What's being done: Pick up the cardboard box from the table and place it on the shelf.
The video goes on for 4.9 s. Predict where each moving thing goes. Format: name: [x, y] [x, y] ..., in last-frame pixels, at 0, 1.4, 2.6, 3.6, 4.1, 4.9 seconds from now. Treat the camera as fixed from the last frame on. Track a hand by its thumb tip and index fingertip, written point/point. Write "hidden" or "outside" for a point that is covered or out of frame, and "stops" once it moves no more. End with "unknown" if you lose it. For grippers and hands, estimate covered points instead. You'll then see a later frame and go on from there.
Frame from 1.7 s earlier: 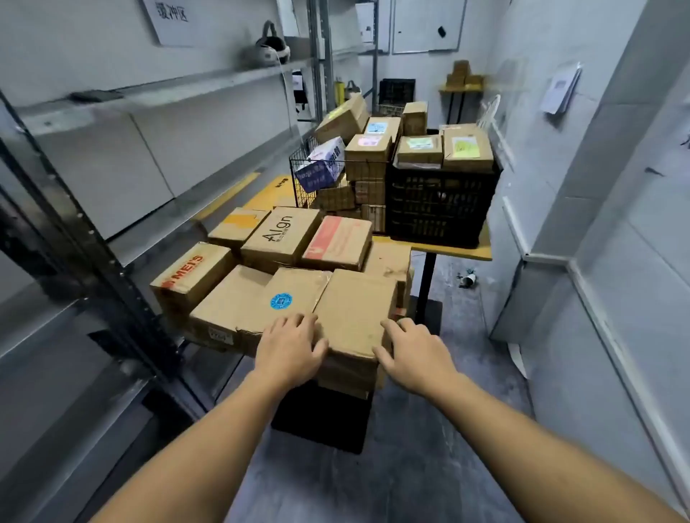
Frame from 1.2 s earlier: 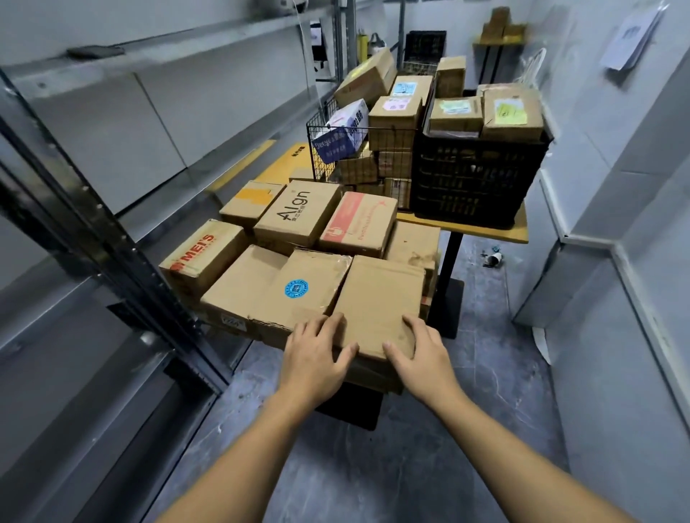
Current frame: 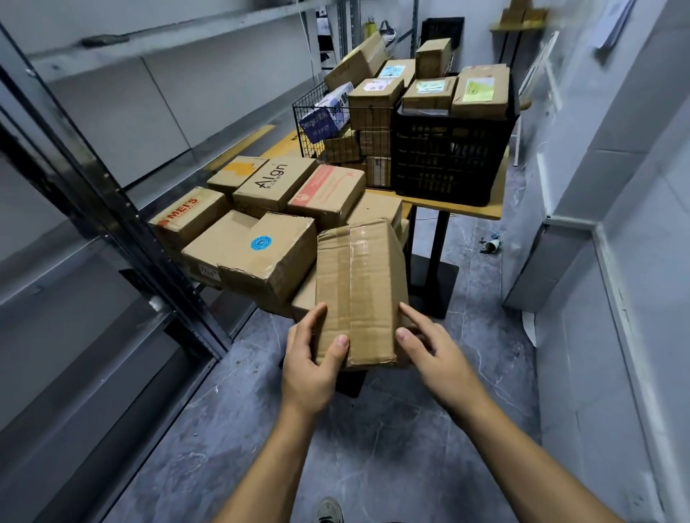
brown cardboard box with white shipping label: [361, 293] [171, 408] hidden hidden hidden hidden
left hand: [344, 337]/[324, 303] [184, 454]/[123, 419] unknown
right hand: [394, 334]/[397, 305] [257, 413]/[261, 351] unknown

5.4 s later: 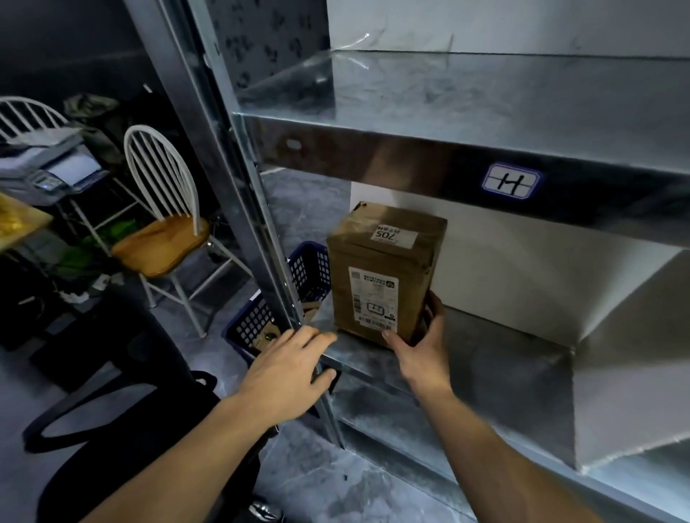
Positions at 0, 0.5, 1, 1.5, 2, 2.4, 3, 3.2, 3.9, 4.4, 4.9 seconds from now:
brown cardboard box with white shipping label: [385, 275] [372, 267] stops
left hand: [336, 364]/[335, 326] [309, 376]/[315, 335] [419, 462]/[440, 401] unknown
right hand: [383, 331]/[426, 293] [393, 354]/[422, 326] outside/[566, 500] unknown

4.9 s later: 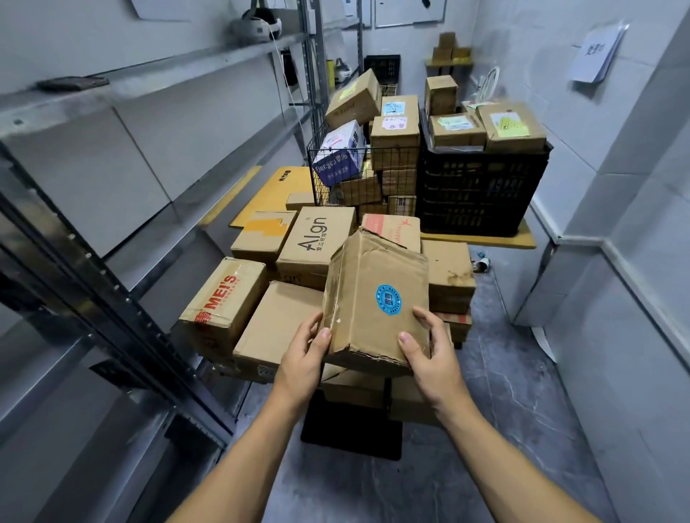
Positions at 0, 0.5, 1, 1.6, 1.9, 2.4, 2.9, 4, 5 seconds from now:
cardboard box with round blue sticker and 512 label: [377, 303] [368, 301] [371, 298] [338, 322] [309, 340] [145, 486] hidden hidden hidden
left hand: [329, 330]/[328, 313] [352, 342]/[327, 302] [327, 335]/[314, 311] [312, 377]/[287, 336] [287, 406]/[254, 364] outside unknown
right hand: [400, 335]/[411, 310] [386, 336]/[401, 304] [404, 337]/[418, 308] [396, 350]/[389, 326] [346, 386]/[357, 326] outside/[206, 454] unknown

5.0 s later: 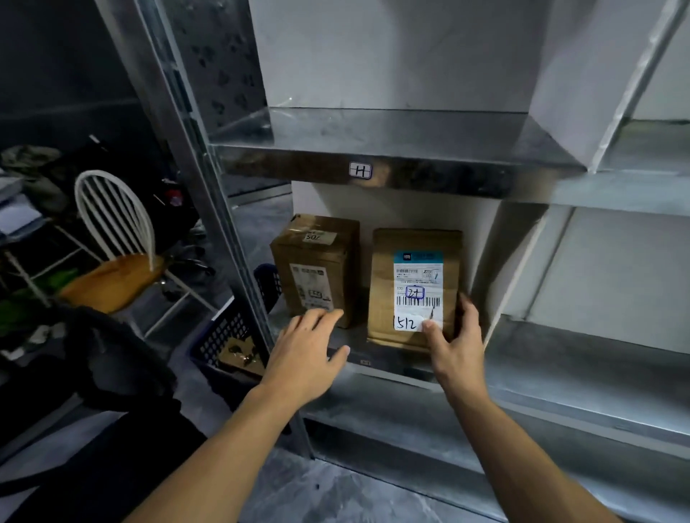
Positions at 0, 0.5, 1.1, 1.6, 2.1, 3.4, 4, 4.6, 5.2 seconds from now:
left hand: [346, 341]/[339, 304] [358, 319]/[350, 289] [352, 330]/[345, 300] [344, 347]/[347, 309] [469, 395]/[477, 341] unknown
right hand: [426, 320]/[456, 294] [415, 313]/[436, 297] [416, 322]/[431, 311] [420, 373]/[436, 354] [576, 437]/[606, 419] unknown

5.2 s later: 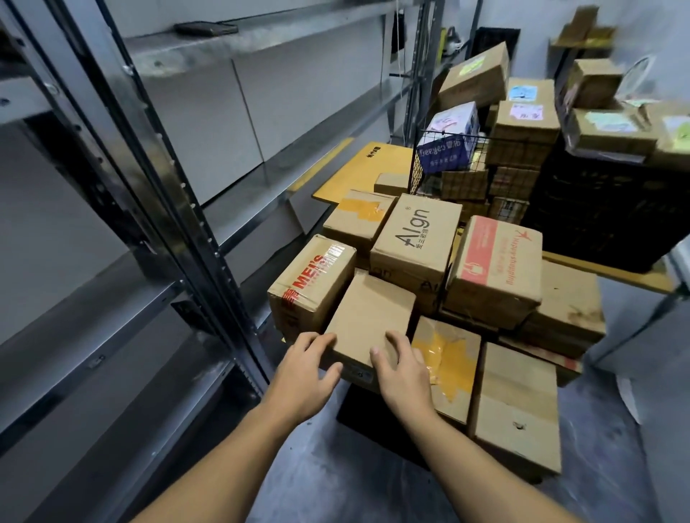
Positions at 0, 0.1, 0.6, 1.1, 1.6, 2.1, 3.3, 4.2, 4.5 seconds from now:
plain cardboard box with blue-and-white label marked 1-1: [370, 324] [367, 326] [388, 336] [382, 372] [288, 397] [183, 488] hidden hidden hidden
left hand: [340, 361]/[333, 331] [342, 366]/[334, 335] [333, 357]/[334, 334] [314, 414]/[318, 362] [258, 490]/[244, 422] outside/[94, 507] unknown
right hand: [377, 347]/[387, 329] [378, 348]/[386, 332] [410, 381]/[418, 350] [409, 450]/[415, 402] [292, 456]/[320, 407] outside/[276, 449] unknown

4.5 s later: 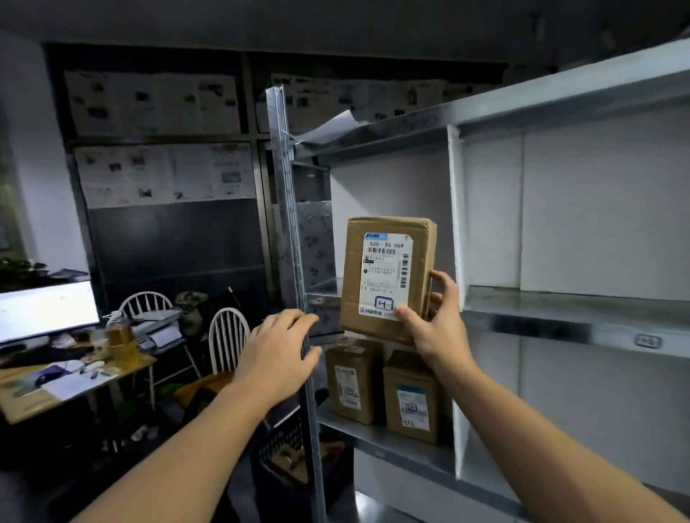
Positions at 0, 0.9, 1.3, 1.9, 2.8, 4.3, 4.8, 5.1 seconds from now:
plain cardboard box with blue-and-white label marked 1-1: [387, 279] [330, 249] [325, 254] [325, 255] [319, 258] hidden hidden hidden
left hand: [319, 344]/[315, 312] [319, 294]/[321, 276] [318, 297]/[322, 280] [319, 299]/[324, 282] [442, 342]/[445, 316] unknown
right hand: [394, 305]/[429, 271] [354, 266]/[377, 239] [355, 271]/[372, 245] [354, 273]/[371, 248] [497, 346]/[513, 335] unknown

